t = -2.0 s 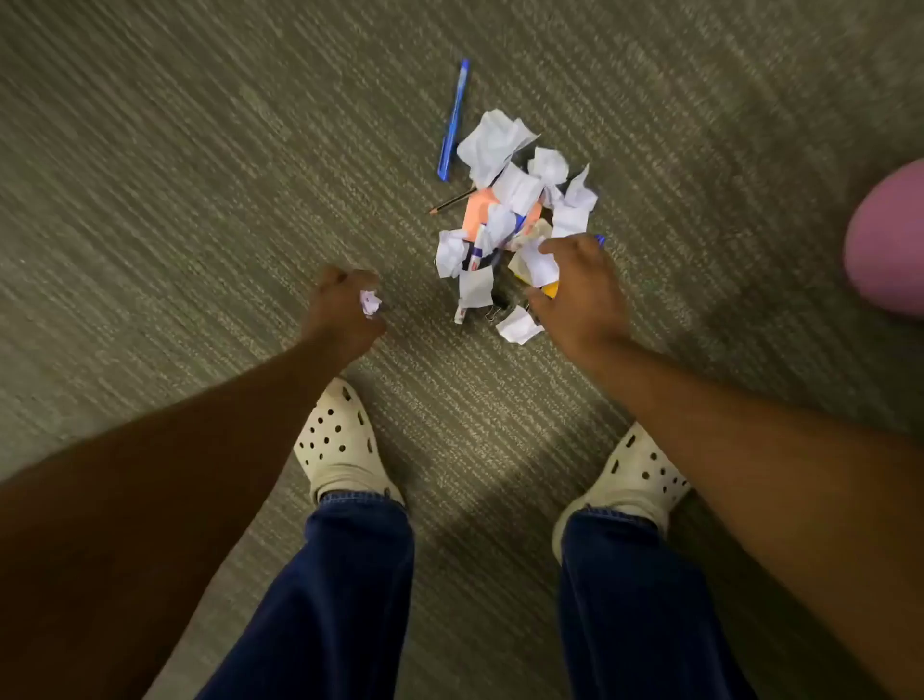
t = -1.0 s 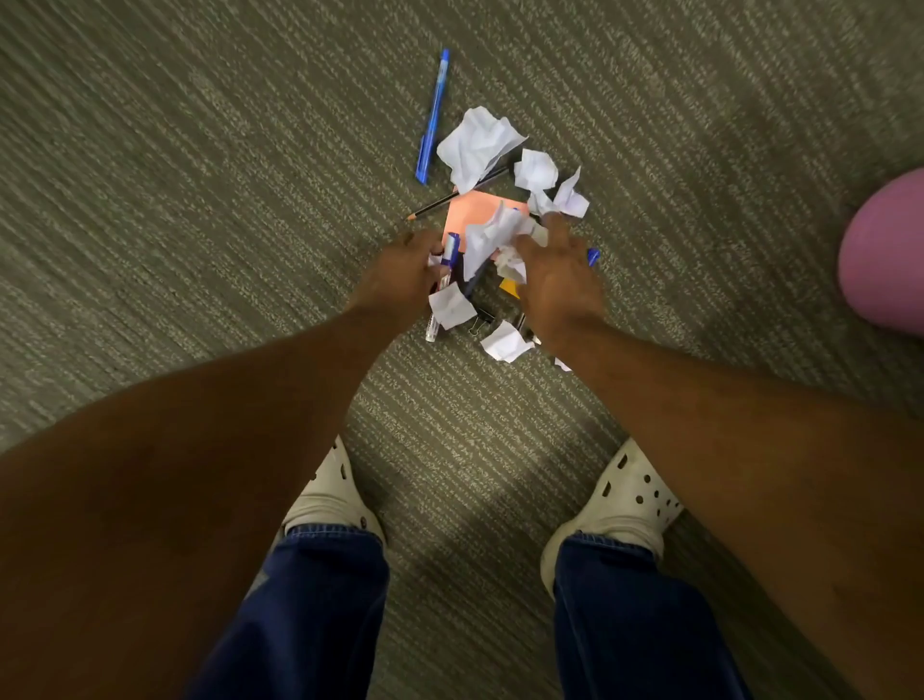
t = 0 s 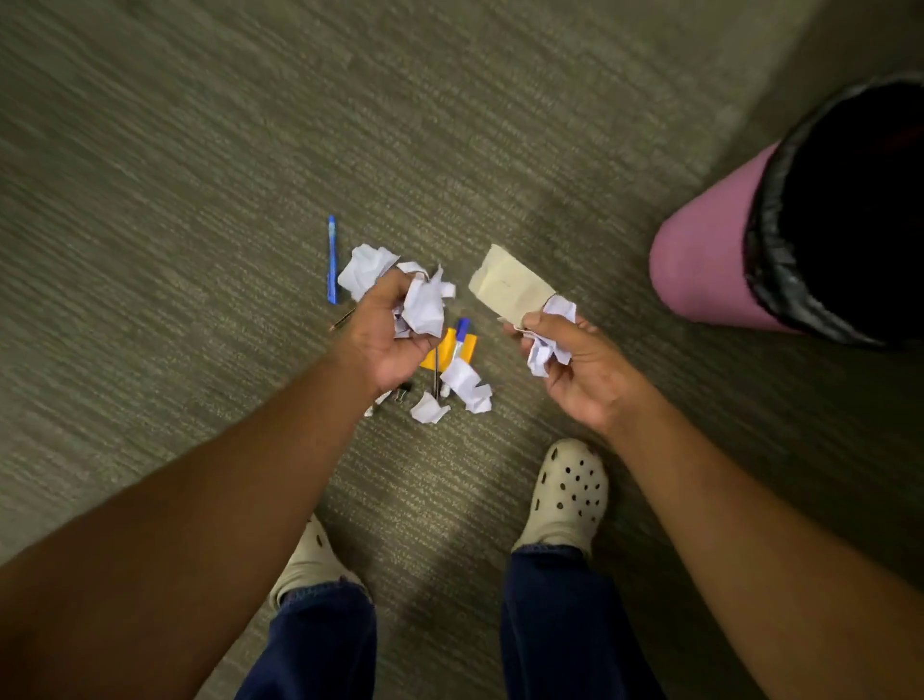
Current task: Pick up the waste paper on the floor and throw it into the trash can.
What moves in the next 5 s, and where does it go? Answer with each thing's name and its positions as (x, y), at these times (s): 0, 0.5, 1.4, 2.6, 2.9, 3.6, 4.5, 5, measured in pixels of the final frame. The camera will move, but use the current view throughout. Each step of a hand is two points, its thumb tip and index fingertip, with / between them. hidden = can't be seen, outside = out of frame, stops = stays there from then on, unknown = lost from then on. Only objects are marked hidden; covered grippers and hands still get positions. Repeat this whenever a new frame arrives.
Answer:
crumpled white paper scraps: (422, 302) (902, 178) hidden hidden hidden hidden hidden hidden
bunch of white and beige paper scraps: (527, 305) outside hidden hidden hidden hidden hidden hidden
crumpled white paper scraps: (372, 386) (372, 386) (372, 386) (383, 341) (403, 325) (556, 242) hidden hidden
crumpled white paper scraps: (429, 410) (429, 410) (429, 410) (416, 424) (401, 395) (683, 258) hidden hidden
left hand: (417, 279)/(422, 282) (894, 154)/outside (442, 328)/(442, 338) (374, 359)/(384, 341) (379, 344)/(384, 334) (552, 245)/(538, 223) (542, 226)/(536, 211) (355, 323)/(356, 267)
right hand: (522, 324)/(525, 317) outside (453, 428)/(477, 382) (427, 420)/(419, 414) (429, 400)/(411, 398) (668, 270)/(690, 264) (627, 312)/(619, 283) (396, 339)/(397, 271)

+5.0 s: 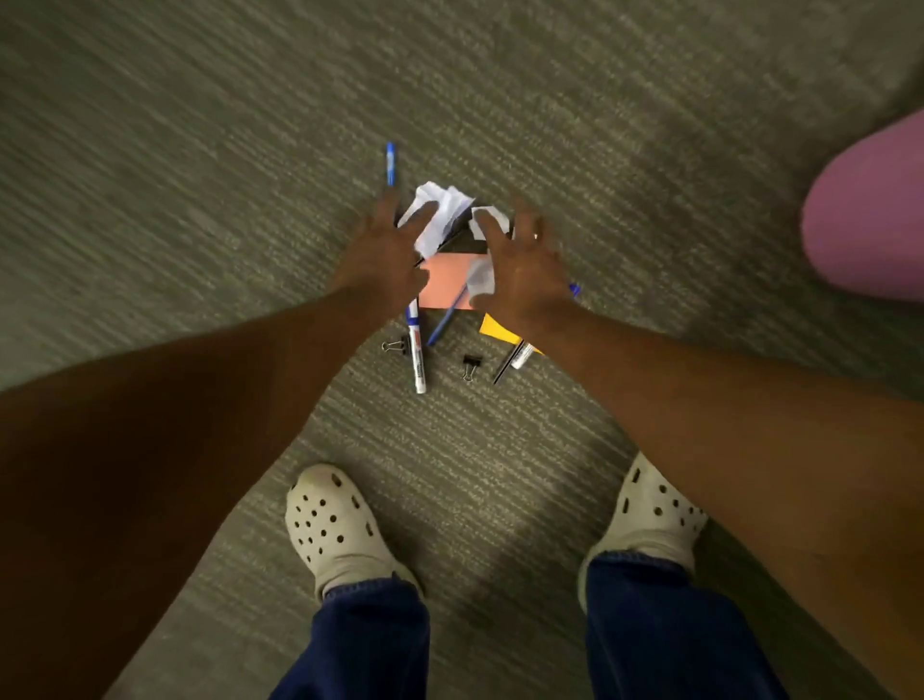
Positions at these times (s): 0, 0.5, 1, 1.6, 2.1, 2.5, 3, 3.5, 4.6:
large crumpled white paper: (437, 214) (460, 204) (456, 204) (476, 193) (450, 211) (450, 210) (469, 206) outside hidden
crumpled white paper scraps: (489, 224) (501, 259) (525, 262) (539, 265) (546, 272) (543, 289) (562, 255) outside hidden
left hand: (423, 278)/(427, 206) (437, 232)/(441, 209) (442, 218)/(429, 215) (488, 197)/(467, 179) (451, 203)/(443, 188) (460, 199)/(413, 175) (479, 191)/(477, 202) outside (800, 88)/(832, 138)
right hand: (474, 302)/(482, 213) (511, 260)/(500, 251) (517, 262)/(518, 250) (521, 268)/(530, 252) (530, 272)/(539, 259) (528, 291)/(534, 279) (545, 256)/(555, 241) outside (893, 279)/(909, 269)

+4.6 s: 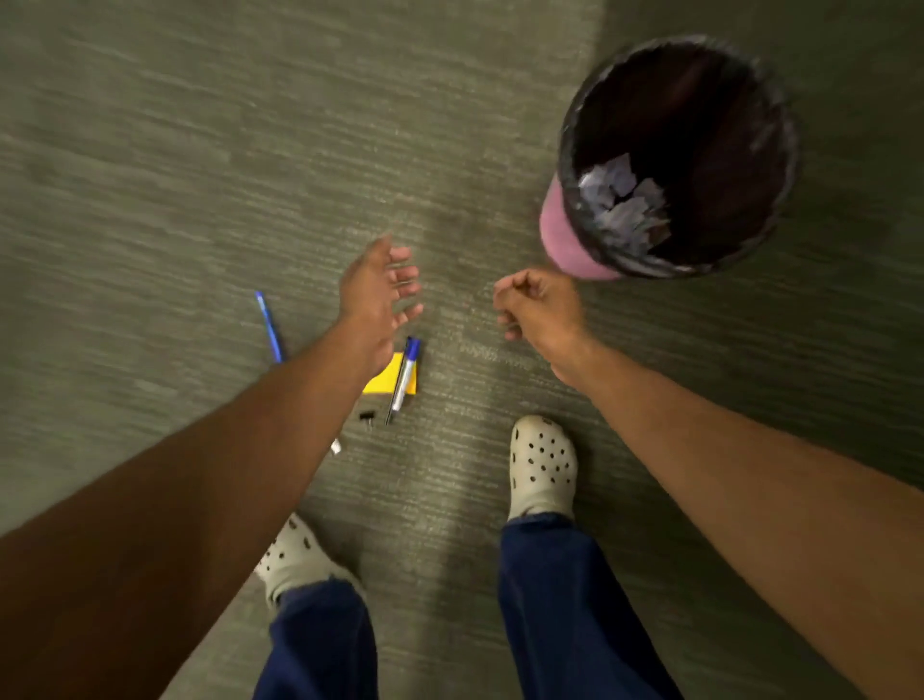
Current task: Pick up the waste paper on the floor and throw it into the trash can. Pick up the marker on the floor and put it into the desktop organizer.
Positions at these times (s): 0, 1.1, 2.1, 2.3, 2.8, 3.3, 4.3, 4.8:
white marker with blue cap: (335, 446) (294, 389) (228, 360) (190, 207) hidden hidden hidden hidden
white marker with blue cap: (404, 375) hidden (260, 367) (266, 247) hidden hidden hidden hidden
left hand: (390, 238)/(416, 254) (302, 388)/(314, 397) (229, 357)/(253, 350) (219, 252)/(256, 226) unknown
right hand: (503, 299)/(497, 295) (325, 417)/(332, 412) (238, 396)/(229, 281) (216, 326)/outside unknown

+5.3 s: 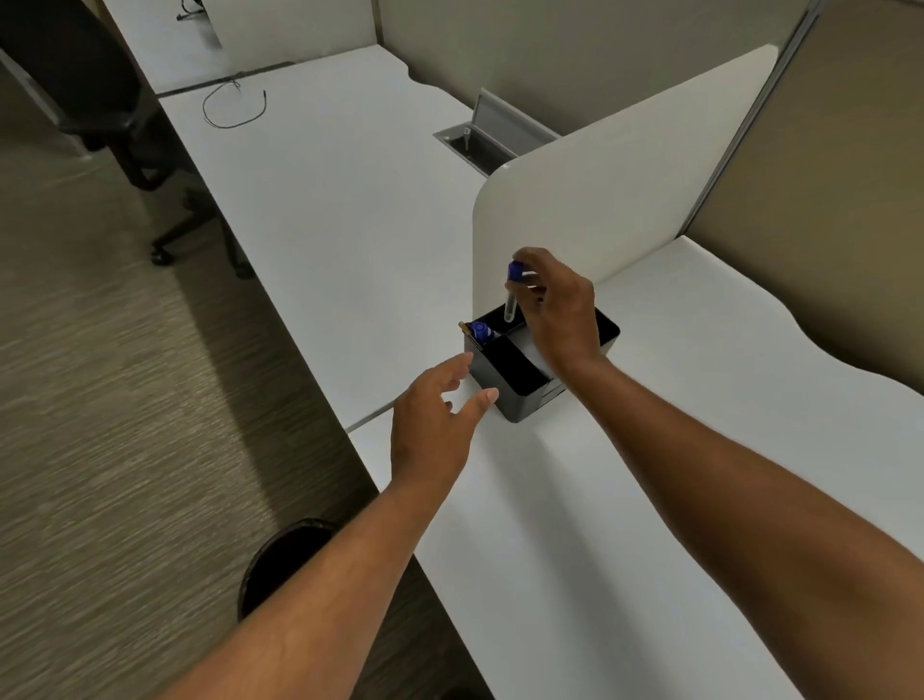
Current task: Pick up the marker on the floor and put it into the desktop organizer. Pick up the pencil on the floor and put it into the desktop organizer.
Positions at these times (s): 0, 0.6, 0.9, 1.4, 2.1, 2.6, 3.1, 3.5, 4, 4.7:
white marker with blue cap: (513, 292) (490, 333) stops
silver and black striped pencil: hidden hidden outside outside outside outside outside outside outside (397, 386)
black sharpened pencil: hidden hidden hidden hidden outside outside outside outside outside (529, 307)
left hand: (494, 388)/(468, 354) (388, 423)/(378, 401) (222, 579)/(234, 550) outside outside outside outside outside outside/(52, 685) (395, 378)/(383, 369)
right hand: (511, 284)/(515, 261) (493, 325)/(466, 318) (267, 570)/(249, 559) outside outside outside outside outside (62, 698)/(74, 626) (530, 300)/(549, 249)

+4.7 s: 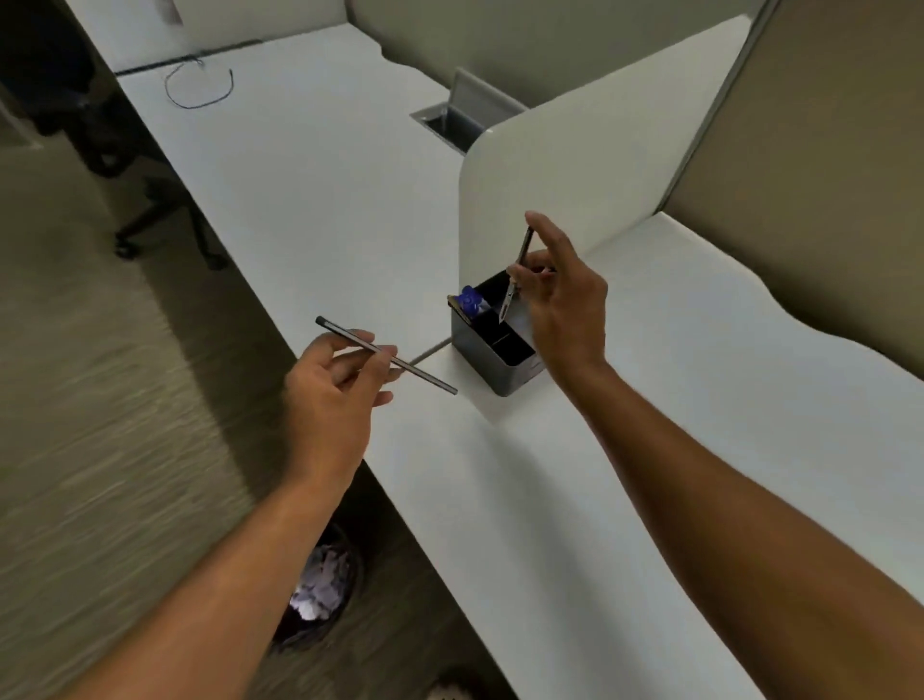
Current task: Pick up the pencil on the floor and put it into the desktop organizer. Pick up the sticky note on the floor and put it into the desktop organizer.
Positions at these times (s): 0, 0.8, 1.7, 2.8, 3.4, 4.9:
silver and black striped pencil: (385, 357) (436, 322) (471, 318) hidden hidden hidden
black sharpened pencil: (515, 273) hidden (461, 313) stops
left hand: (383, 347)/(371, 338) (444, 333)/(439, 324) (369, 386)/(371, 362) outside outside outside
right hand: (516, 267)/(534, 214) (448, 352)/(440, 308) (476, 309)/(486, 290) outside outside outside

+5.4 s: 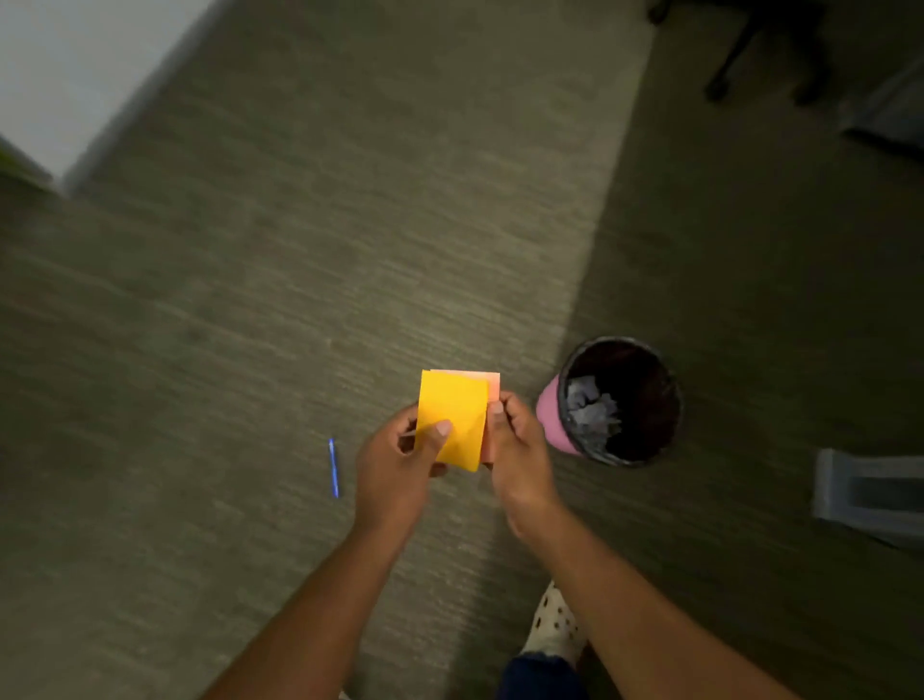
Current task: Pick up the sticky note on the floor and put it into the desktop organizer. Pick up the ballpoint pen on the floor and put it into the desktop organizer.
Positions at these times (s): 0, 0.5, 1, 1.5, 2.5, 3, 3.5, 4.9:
yellow-orange sticky note: (452, 419) outside outside outside hidden hidden hidden hidden
salmon pink sticky note: (491, 404) outside outside outside outside outside outside hidden
left hand: (444, 420)/(438, 410) outside outside outside outside outside outside (343, 556)/(337, 523)
right hand: (492, 404)/(477, 421) outside outside outside outside outside outside (414, 550)/(404, 530)

